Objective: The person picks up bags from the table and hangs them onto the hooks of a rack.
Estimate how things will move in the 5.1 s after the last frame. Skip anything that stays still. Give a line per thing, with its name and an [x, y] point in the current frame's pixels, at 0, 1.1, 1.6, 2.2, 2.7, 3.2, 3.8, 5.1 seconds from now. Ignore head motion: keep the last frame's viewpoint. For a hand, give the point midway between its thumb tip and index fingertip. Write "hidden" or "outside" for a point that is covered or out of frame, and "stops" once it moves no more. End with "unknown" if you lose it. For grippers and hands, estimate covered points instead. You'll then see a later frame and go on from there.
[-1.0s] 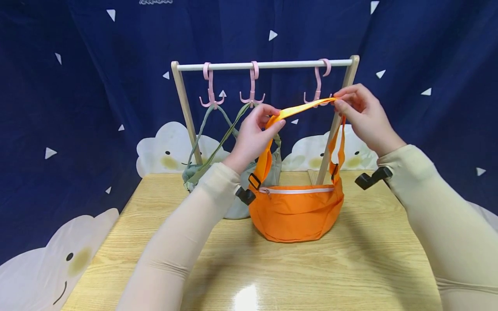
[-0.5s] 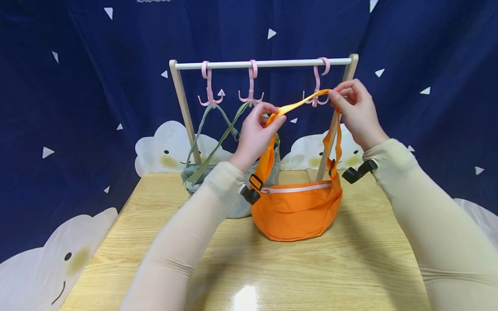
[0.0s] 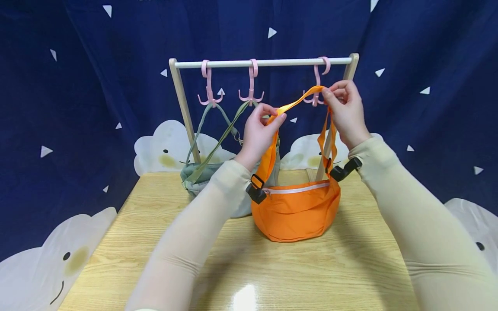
left hand: [283, 115] [287, 120] [287, 121] [288, 123] [288, 128] [287, 133] [286, 151] [272, 174]
right hand: [328, 90] [324, 95] [324, 99] [324, 101] [321, 102] [320, 106] [320, 125] [325, 159]

